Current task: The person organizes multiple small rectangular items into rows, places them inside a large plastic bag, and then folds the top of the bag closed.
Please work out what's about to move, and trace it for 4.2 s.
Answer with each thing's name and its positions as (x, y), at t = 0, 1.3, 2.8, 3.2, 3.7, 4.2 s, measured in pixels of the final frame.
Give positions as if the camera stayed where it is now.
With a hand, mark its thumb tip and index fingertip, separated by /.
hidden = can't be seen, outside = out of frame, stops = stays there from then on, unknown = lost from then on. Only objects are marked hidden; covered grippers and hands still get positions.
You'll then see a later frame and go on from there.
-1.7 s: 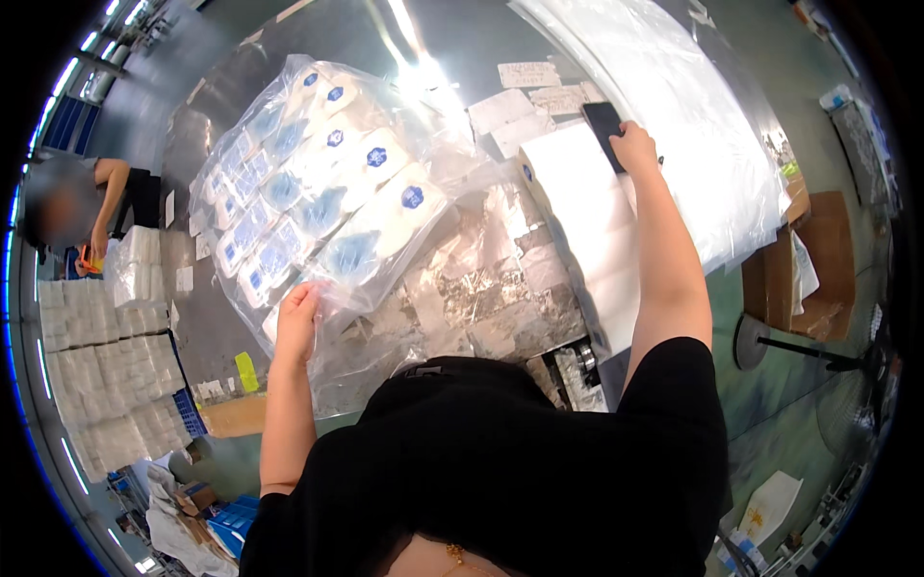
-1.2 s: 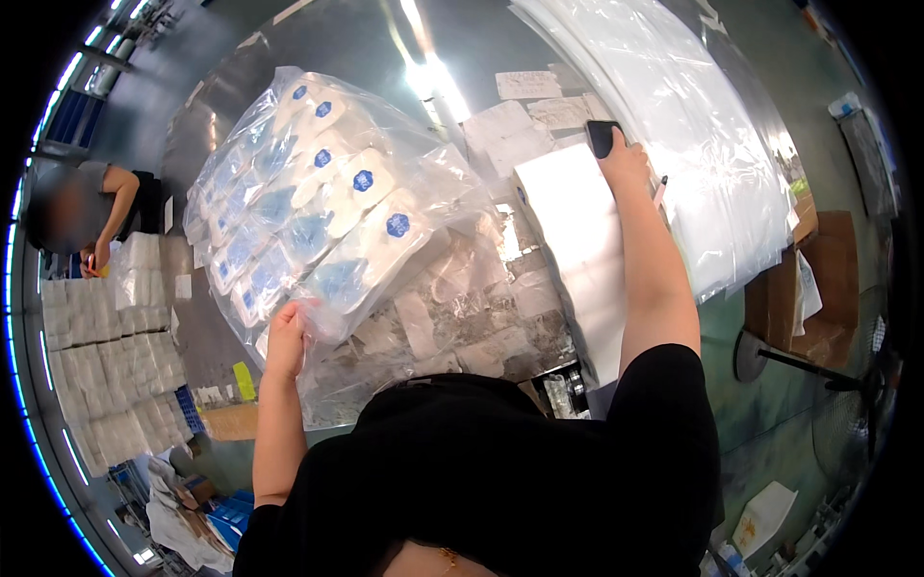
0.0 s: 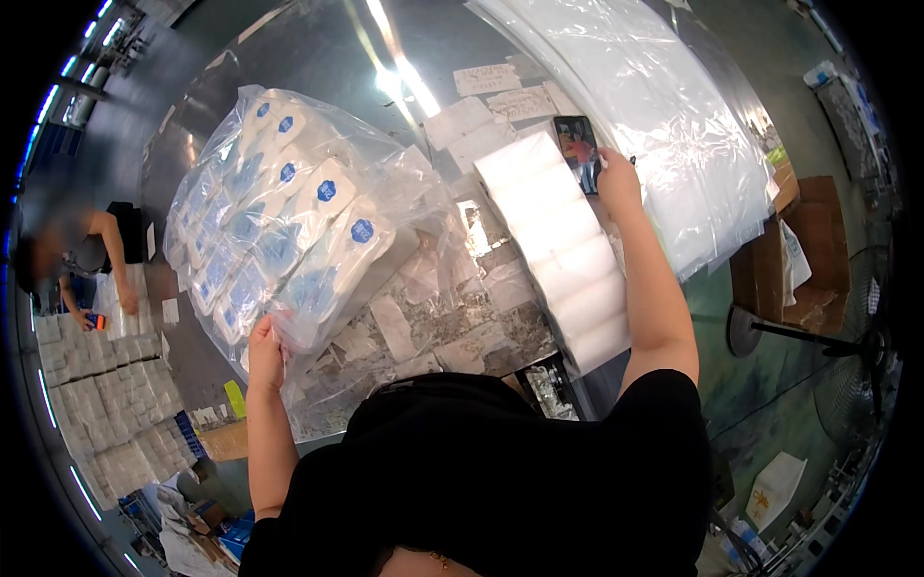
right hand: (605, 167)/(598, 151) (571, 154)/(589, 127) (559, 147)/(585, 107) (561, 148)/(592, 107) (597, 159)/(603, 135) (611, 215)/(605, 189)

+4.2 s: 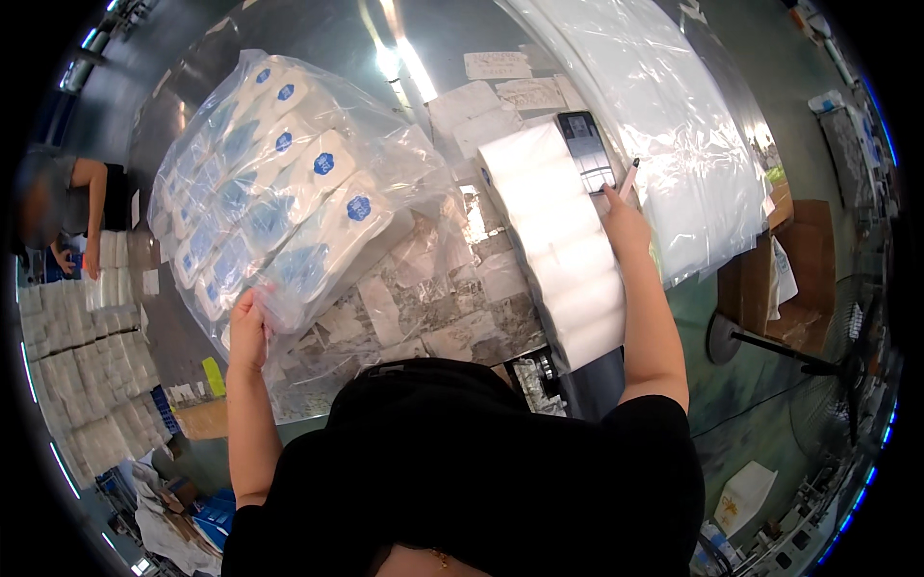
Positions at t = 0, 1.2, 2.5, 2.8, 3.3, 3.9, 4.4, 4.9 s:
large clear plastic bag: (300, 202) (299, 203) (299, 200) (300, 201) (297, 198) (271, 221) (254, 231) (243, 251)
toilet paper pack: hidden hidden (566, 362) (566, 362) (566, 362) (478, 353) (386, 384) (368, 414)
left hand: (260, 293)/(273, 290) (260, 294)/(271, 289) (259, 294)/(270, 290) (258, 295)/(270, 292) (263, 291)/(273, 286) (258, 305)/(268, 300) (262, 298)/(275, 295) (279, 325)/(288, 322)
right hand: (610, 214)/(606, 187) (611, 208)/(612, 185) (619, 174)/(609, 150) (616, 195)/(606, 176) (591, 183)/(594, 169) (542, 233)/(574, 195) (464, 322)/(512, 303) (440, 396)/(455, 358)

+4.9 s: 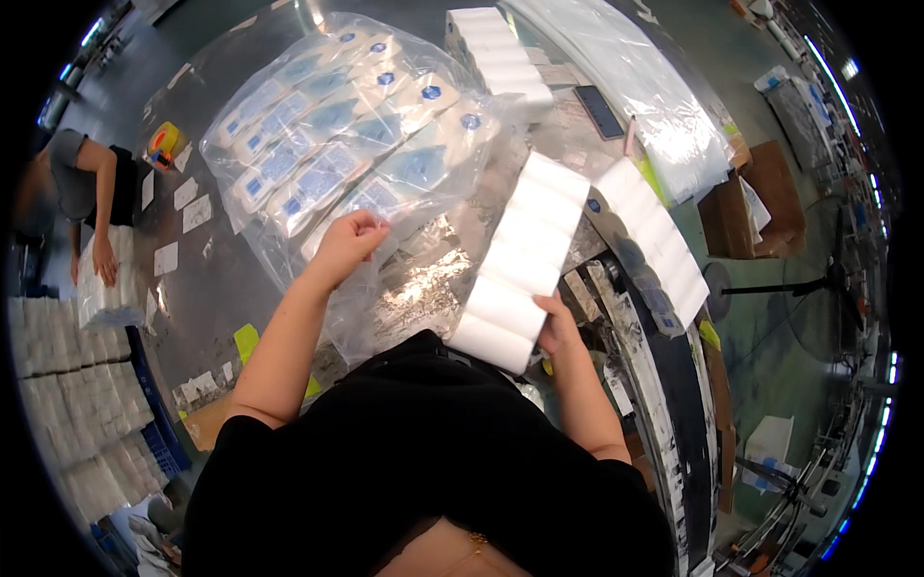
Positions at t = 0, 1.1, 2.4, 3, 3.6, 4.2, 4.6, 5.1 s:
large clear plastic bag: (354, 151) (295, 129) (357, 142) (355, 139) (337, 139) (261, 150) (277, 141) (328, 138)
toilet paper pack: (520, 263) (264, 46) stops
toilet paper pack: (648, 245) (648, 245) (572, 174) (548, 216) (560, 267) (437, 147) (284, 66) (284, 66)
left hand: (382, 229)/(387, 230) (442, 276)/(483, 251) (389, 263)/(395, 261) (381, 268)/(390, 267) (374, 247)/(390, 240) (371, 268)/(398, 236) (408, 296)/(439, 283) (409, 261)/(417, 258)
right hand: (535, 298)/(532, 274) (278, 169)/(284, 159) (612, 236)/(617, 245) (551, 305)/(554, 301) (596, 299)/(570, 288) (462, 196)/(437, 199) (311, 158)/(324, 146) (414, 111)/(410, 92)

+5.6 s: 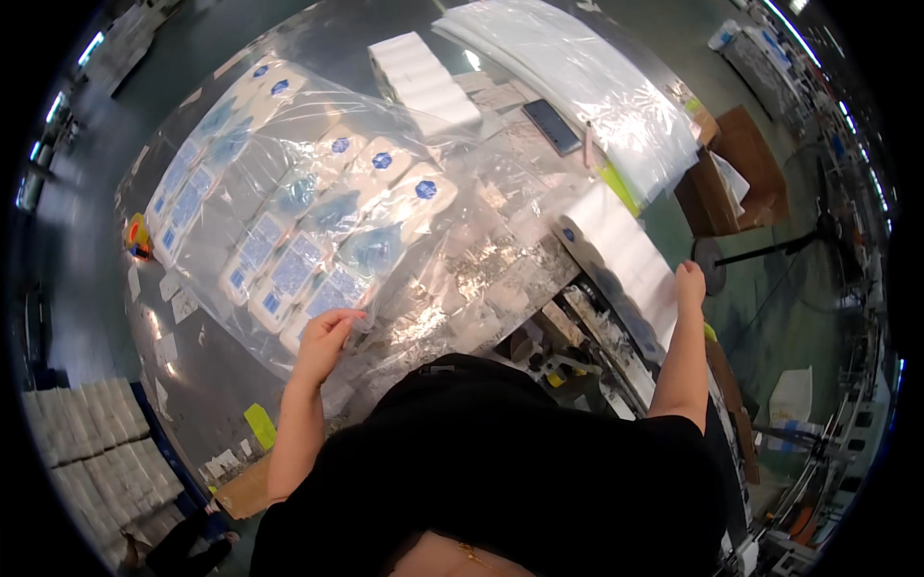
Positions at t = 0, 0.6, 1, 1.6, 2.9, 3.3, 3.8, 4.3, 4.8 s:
large clear plastic bag: (310, 216) (310, 215) (309, 216) (305, 219) (286, 213) (306, 195) (296, 199) (302, 222) (307, 217)
toilet paper pack: (422, 85) (422, 85) (422, 85) (422, 85) (422, 85) (422, 85) (423, 87) (491, 151) (521, 249)
toilet paper pack: (621, 267) (543, 215) (523, 251) (534, 294) (250, 175) stops
left hand: (350, 322)/(361, 318) (347, 317)/(360, 314) (345, 315)/(358, 312) (347, 310)/(359, 308) (278, 267)/(285, 255) (371, 277)/(377, 265) (373, 294)/(376, 279) (361, 297)/(366, 284) (364, 291)/(368, 278)
right hand: (683, 267)/(685, 262) (568, 272)/(569, 273) (531, 338)/(534, 324) (555, 318)/(536, 303) (455, 265)/(447, 275) (503, 148)/(501, 142) (460, 137)/(457, 146) (558, 213)/(563, 213) (529, 296)/(546, 243)

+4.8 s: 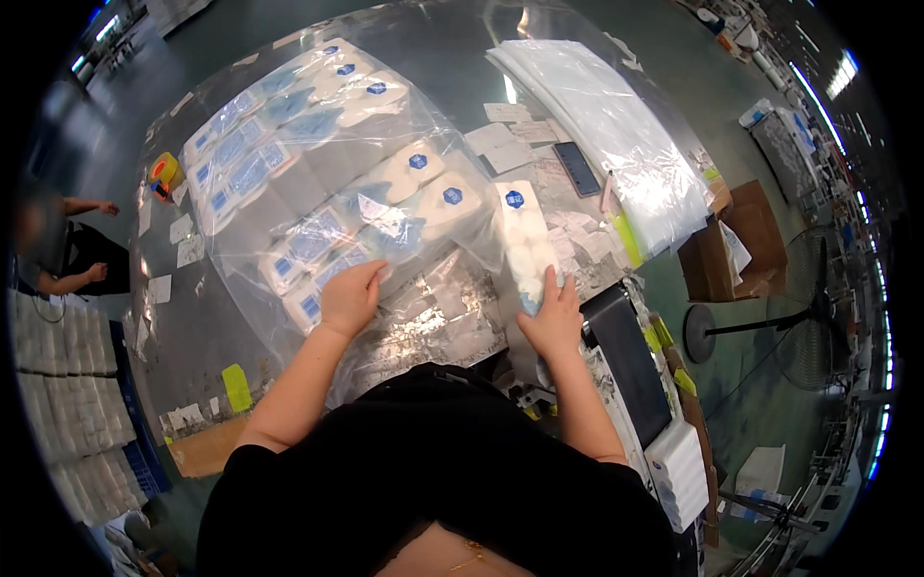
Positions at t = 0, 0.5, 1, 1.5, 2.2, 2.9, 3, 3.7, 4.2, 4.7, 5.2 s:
large clear plastic bag: (339, 195) (333, 198) (291, 199) (276, 211) (321, 193) (341, 187) (341, 190) (340, 188) (317, 186) (290, 206) (307, 205)
toilet paper pack: (528, 267) (575, 298) (456, 343) (354, 189) (321, 175) stops
toilet paper pack: (677, 473) (677, 473) (677, 473) (677, 473) (579, 249) (535, 226) (529, 238) (523, 300) (537, 332) (519, 269) (366, 217)
left hand: (376, 276)/(382, 266) (365, 269)/(373, 262) (342, 311)/(362, 297) (366, 316)/(383, 297) (322, 254)/(330, 250) (344, 255)/(346, 253) (344, 257)/(346, 254) (344, 256)/(346, 252) (339, 247)/(351, 248) (330, 336)/(335, 318) (313, 390)/(308, 375)
right hand: (526, 315)/(551, 269) (609, 337)/(577, 332) (521, 324)/(487, 330) (384, 252)/(367, 247) (632, 259)/(635, 252) (537, 310)/(546, 300) (530, 329)/(539, 314) (543, 322)/(531, 310) (565, 324)/(535, 330) (480, 273)/(449, 287) (462, 236)/(461, 226)

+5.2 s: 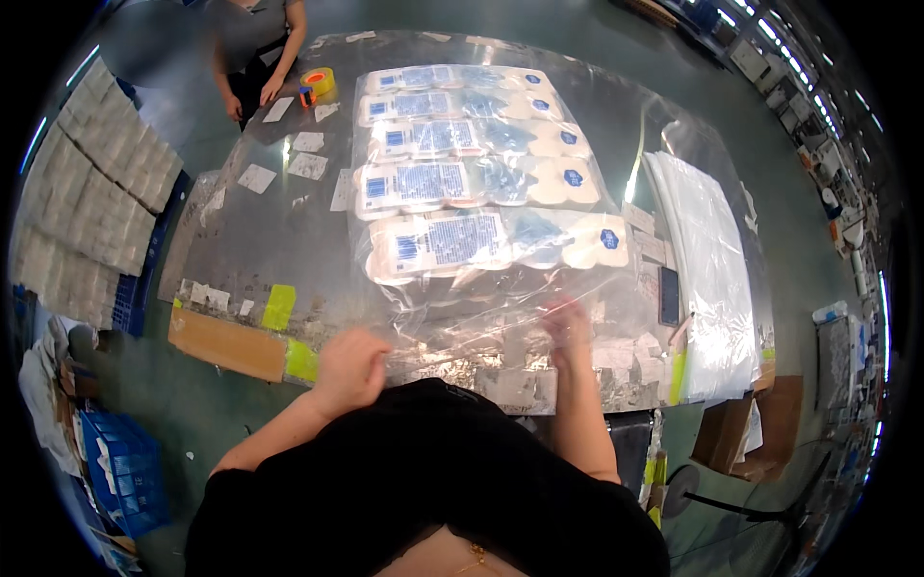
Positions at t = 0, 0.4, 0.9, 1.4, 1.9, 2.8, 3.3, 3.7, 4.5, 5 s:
large clear plastic bag: (484, 209) (480, 205) (402, 248) (280, 231) (244, 149) (296, 123) stops
toilet paper pack: (476, 183) (476, 183) (414, 241) (297, 232) (239, 136) hidden hidden hidden hidden hidden
toilet paper pack: (456, 78) (456, 78) (439, 110) (285, 117) (282, 64) hidden hidden hidden hidden hidden
toilet paper pack: (461, 105) (461, 105) (430, 142) (288, 149) (270, 87) hidden hidden hidden hidden hidden
toilet paper pack: (471, 138) (471, 138) (422, 185) (291, 185) (255, 111) hidden hidden hidden hidden hidden
toilet paper pack: (495, 242) (495, 242) (412, 318) (323, 304) (237, 163) hidden hidden hidden hidden hidden
large clear plastic bag: (707, 271) (707, 271) (707, 271) (707, 271) (707, 271) (707, 271) (717, 288) (706, 295) (486, 264) (461, 251)
left hand: (373, 358)/(379, 343) (353, 330)/(359, 323) (288, 374)/(294, 383) (280, 386)/(286, 385) (253, 258)/(242, 241) (457, 353)/(461, 347) (510, 385)/(514, 382) (537, 372)/(536, 347) (379, 335)/(370, 315) (450, 338)/(443, 346)
right hand: (560, 304)/(562, 294) (624, 295)/(633, 285) (470, 372)/(468, 379) (389, 328)/(385, 331) (321, 222)/(320, 221) (667, 365)/(668, 362) (705, 350)/(703, 354) (675, 260)/(667, 262) (366, 331)/(366, 337) (434, 356)/(446, 338)

